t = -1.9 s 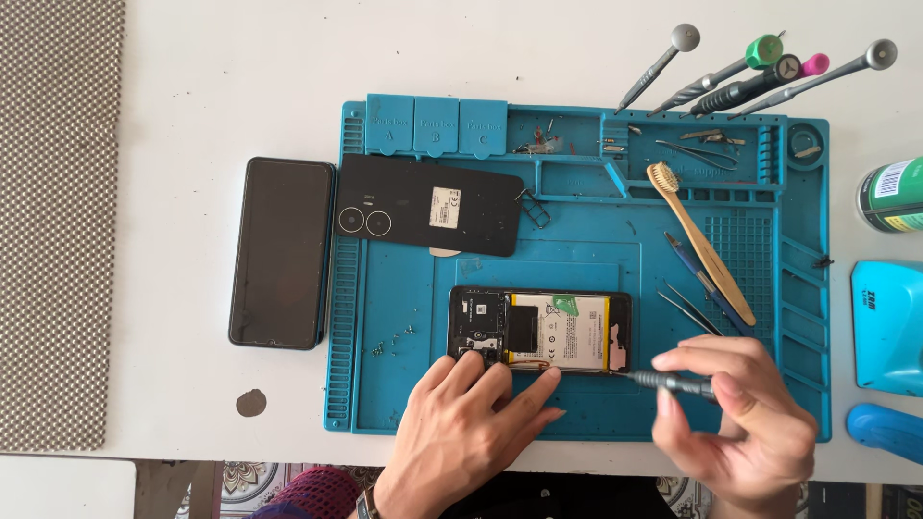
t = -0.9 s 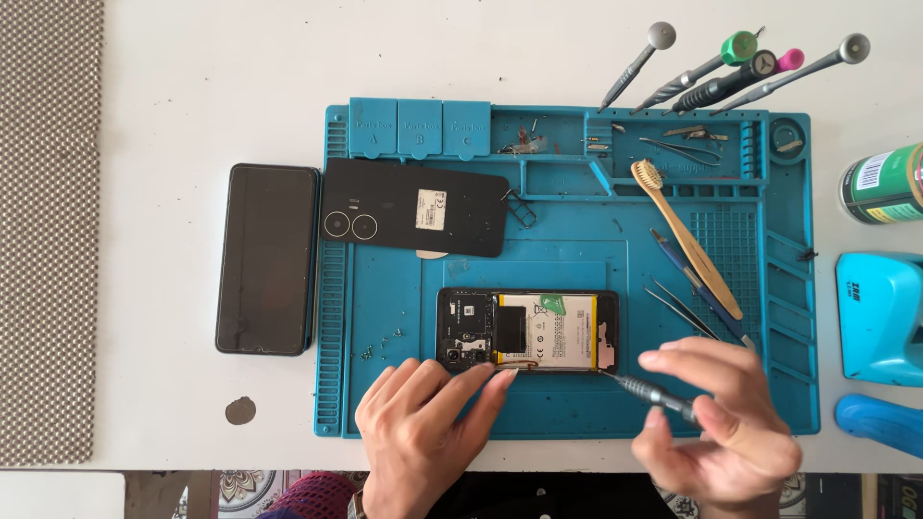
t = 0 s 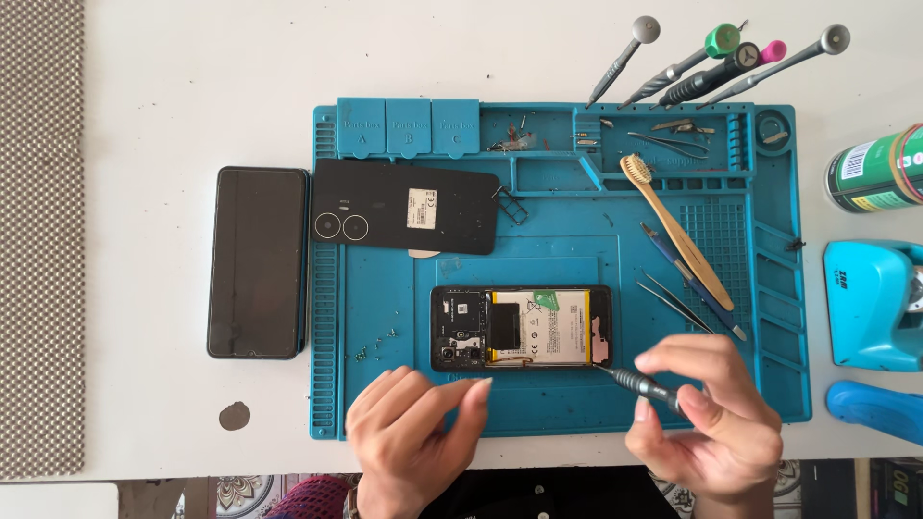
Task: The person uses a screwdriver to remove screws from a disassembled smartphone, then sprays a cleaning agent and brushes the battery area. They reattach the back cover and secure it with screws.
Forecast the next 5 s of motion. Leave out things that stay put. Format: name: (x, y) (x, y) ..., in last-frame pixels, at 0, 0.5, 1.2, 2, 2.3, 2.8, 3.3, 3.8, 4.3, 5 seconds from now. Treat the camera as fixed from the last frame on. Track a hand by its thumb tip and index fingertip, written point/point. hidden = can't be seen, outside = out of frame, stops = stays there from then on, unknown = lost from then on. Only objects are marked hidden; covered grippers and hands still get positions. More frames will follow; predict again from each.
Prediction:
ribbed silver precision screwdriver: (645, 386) (682, 384) (649, 388) (542, 377) (545, 367) (542, 367) (529, 371) (537, 367) stops
left hand: (481, 379)/(469, 388) (517, 418)/(496, 398) (480, 405)/(472, 394) (475, 406)/(452, 381) (489, 412)/(464, 388) (489, 412)/(464, 384) (487, 406)/(467, 371) (482, 401)/(469, 370) stops
right hand: (636, 393)/(662, 369) (686, 386)/(794, 363) (651, 394)/(744, 357) (549, 379)/(588, 370) (549, 376)/(555, 352) (551, 374)/(608, 347) (536, 383)/(577, 350) (544, 375)/(598, 347) stops

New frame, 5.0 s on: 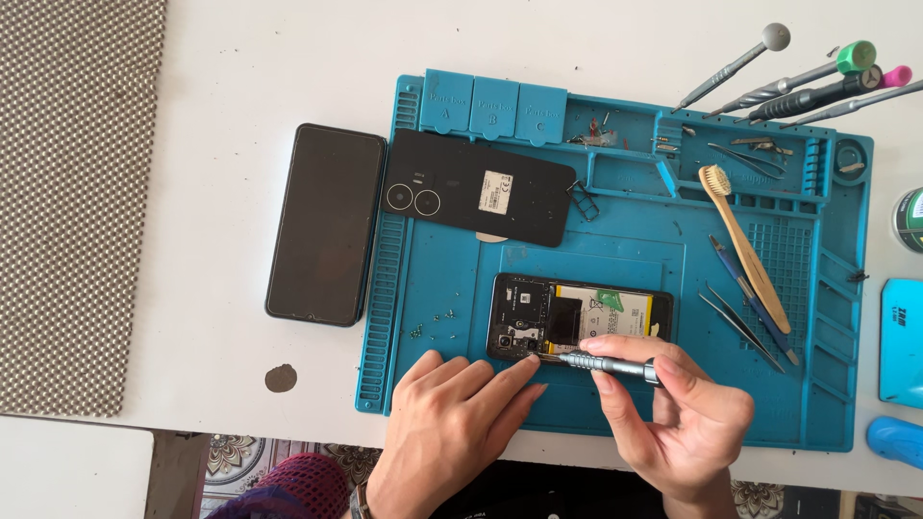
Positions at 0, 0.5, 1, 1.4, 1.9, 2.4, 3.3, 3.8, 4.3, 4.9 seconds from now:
ribbed silver precision screwdriver: (603, 363) (714, 360) (729, 298) (765, 269) (756, 287) stops
green aerosol spray can: (910, 219) (910, 219) (910, 219) (910, 219) (910, 219) (910, 219) outside outside (587, 424) (549, 386)
blue electric glue-remover tool: (898, 441) (898, 441) (898, 441) (898, 441) (898, 441) (898, 441) (898, 441) (898, 441) outside outside
bamboo toothbrush: (744, 248) (744, 248) (744, 248) (744, 248) (744, 248) (758, 244) (784, 242) stops
left hand: (534, 393)/(528, 361) (534, 390)/(508, 379) (537, 391)/(510, 383) (531, 392)/(508, 383) (507, 376)/(482, 370) (491, 360)/(467, 345) (494, 351)/(471, 350) (650, 478)/(656, 393) (556, 425)/(557, 367) (526, 401)/(523, 329)
right hand: (606, 376)/(676, 355) (711, 354)/(752, 321) (729, 306)/(739, 283) (751, 287)/(775, 250) (607, 386)/(637, 280) (776, 275)/(798, 264) outside outside outside outside

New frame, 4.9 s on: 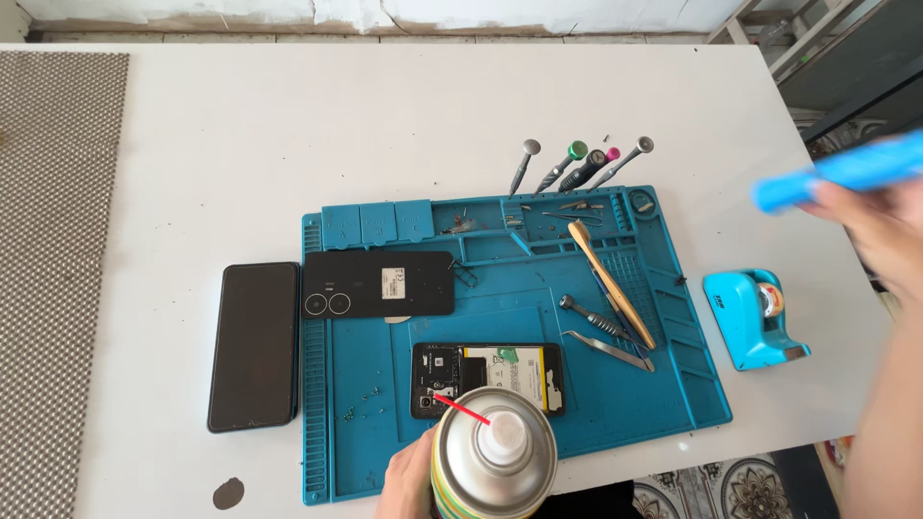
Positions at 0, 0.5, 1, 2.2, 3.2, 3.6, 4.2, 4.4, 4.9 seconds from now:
opened smartphone with exposed battery: (487, 378) (487, 378) (487, 378) (499, 371) (477, 395) (486, 390) (488, 372) stops
green aerosol spray can: (490, 460) (487, 464) (505, 444) (585, 416) (630, 419) (615, 394) (624, 481) (653, 444) (631, 473)
blue electric glue-remover tool: (848, 170) (710, 169) (687, 170) stops
left hand: (468, 475)/(451, 413) (497, 503)/(458, 415) (523, 512)/(489, 402) (465, 414)/(418, 366) (476, 391)/(425, 345) (516, 478)/(442, 368) (518, 464)/(446, 356) (515, 463)/(452, 356) (514, 465)/(454, 361)
right hand: (811, 194)/(830, 184) (688, 192)/(717, 165) (705, 272)/(725, 219) (581, 448)/(565, 371) (615, 466)/(633, 351) (611, 438)/(603, 322) outside/(603, 431) (677, 497)/(641, 386) outside/(604, 428)

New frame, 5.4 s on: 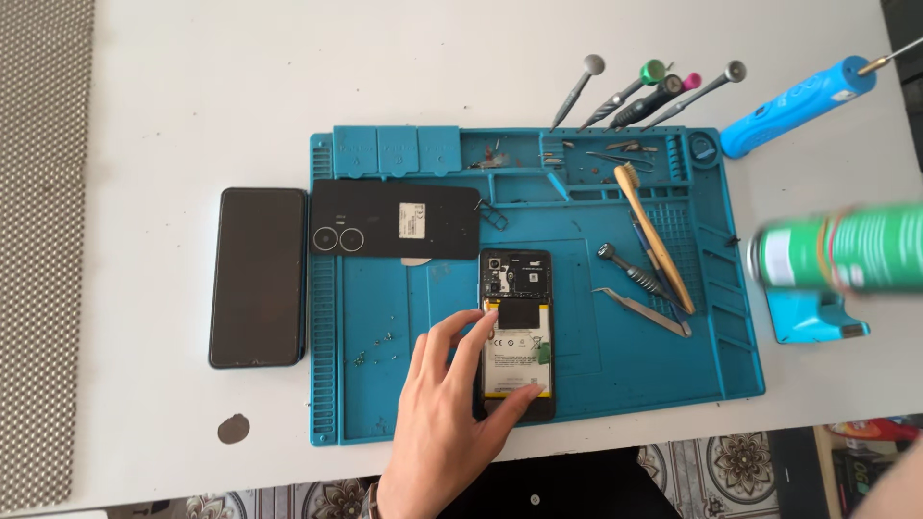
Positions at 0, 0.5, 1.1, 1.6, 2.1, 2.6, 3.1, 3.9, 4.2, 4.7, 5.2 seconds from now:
green aerosol spray can: (858, 249) (882, 165) (718, 174) stops
bamboo toothbrush: (655, 239) (655, 239) (658, 240) (680, 232) (603, 304) (623, 428) (586, 276) (596, 282) (540, 296) (549, 361) (552, 397)
left hand: (532, 389)/(487, 311) (531, 389)/(492, 316) (527, 386)/(493, 319) (526, 385)/(492, 324) (553, 430)/(485, 317) (548, 426)/(478, 310) (551, 425)/(480, 313) (543, 418)/(499, 352) (543, 423)/(499, 354) (544, 418)/(462, 354) (526, 432)/(468, 354)
right hand: (889, 225)/outside (892, 135)/outside (664, 275)/(667, 259) (671, 247)/(676, 234) (600, 330)/(577, 269) (624, 452)/(590, 395) (585, 307)/(564, 248) (593, 310)/(573, 256) (545, 323)/(518, 260) (555, 389)/(515, 349) (569, 424)/(529, 385)

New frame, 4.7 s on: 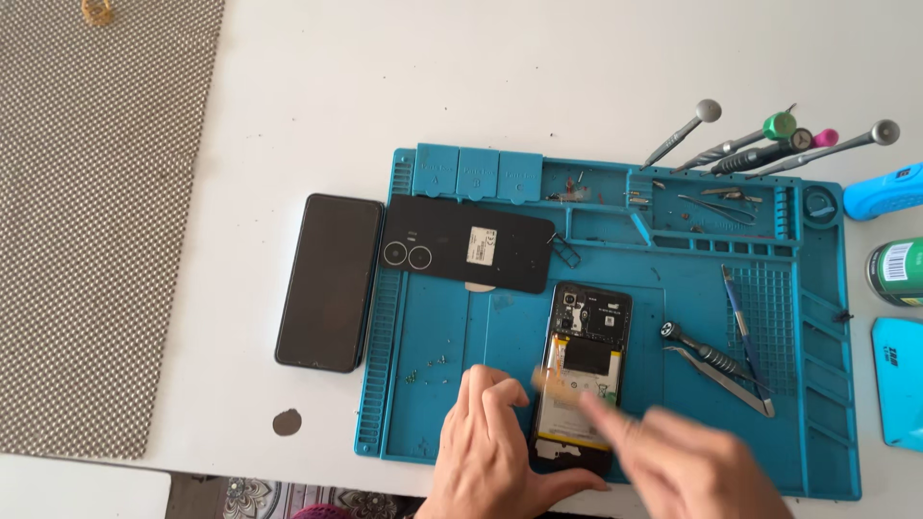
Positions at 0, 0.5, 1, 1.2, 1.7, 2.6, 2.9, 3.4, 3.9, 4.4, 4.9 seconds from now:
opened smartphone with exposed battery: (581, 381) (584, 379) (594, 382) (593, 378) (614, 387) (599, 386) stops
bamboo toothbrush: (613, 421) (609, 453) (646, 510) (693, 514) (646, 507) (703, 500) (712, 442) (719, 361) (634, 359) (627, 481) (631, 495)
left hand: (599, 483)/(520, 397) (576, 494)/(526, 404) (596, 510)/(544, 389) (592, 500)/(542, 384) (617, 495)/(564, 365) (623, 490)/(554, 372) (621, 493)/(556, 374) (620, 492)/(553, 373) (627, 489)/(556, 372) (618, 481)/(551, 372) (610, 479)/(557, 373)
right hand: (615, 449)/(576, 400) (624, 484)/(585, 435) outside/(620, 493) outside/(669, 497) outside/(618, 487) outside/(680, 484) (708, 463)/(684, 418) (707, 379)/(697, 331) (631, 389)/(620, 329) (638, 511)/(610, 454) outside/(607, 469)

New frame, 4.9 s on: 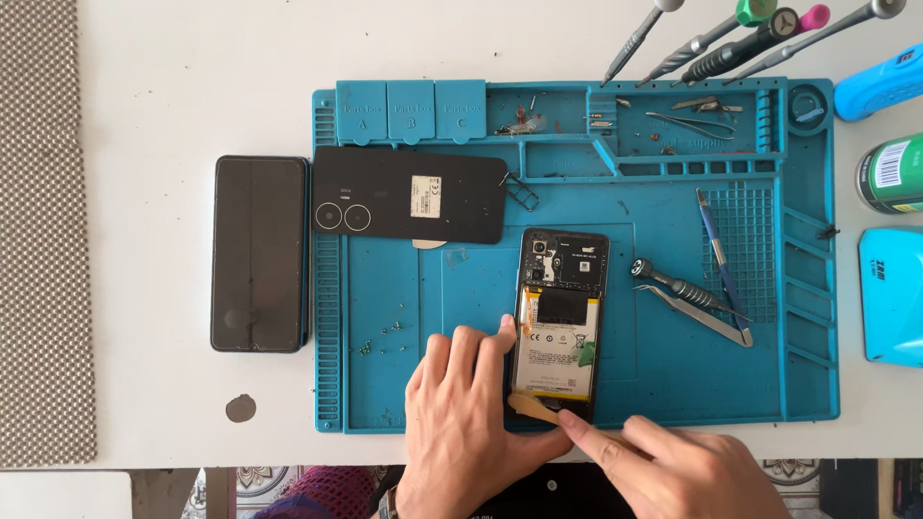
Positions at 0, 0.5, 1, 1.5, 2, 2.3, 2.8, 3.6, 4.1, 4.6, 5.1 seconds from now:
opened smartphone with exposed battery: (557, 330) (559, 329) (558, 332) (558, 331) (562, 323) (563, 324) (568, 320) (559, 317) (559, 322) (572, 332) (585, 367)
bamboo toothbrush: (594, 434) (634, 437) (611, 437) (600, 430) (588, 403) (629, 316) (686, 286) (745, 249) (736, 257) stops
left hand: (566, 425)/(504, 321) (570, 435)/(503, 320) (568, 440)/(501, 322) (570, 432)/(501, 317) (572, 423)/(507, 311) (578, 430)/(507, 313) (579, 424)/(510, 310) (572, 422)/(537, 312) (577, 429)/(496, 301) (554, 450)/(526, 332) (567, 392)/(532, 286)
right hand: (610, 460)/(569, 411) (651, 472)/(616, 428) (629, 471)/(585, 423) (620, 463)/(576, 416) (605, 434)/(555, 385) (640, 352)/(606, 290) (675, 303)/(670, 252) (734, 289)/(732, 230) (607, 336)/(639, 290) (540, 389)/(607, 294) (646, 423)/(584, 322)

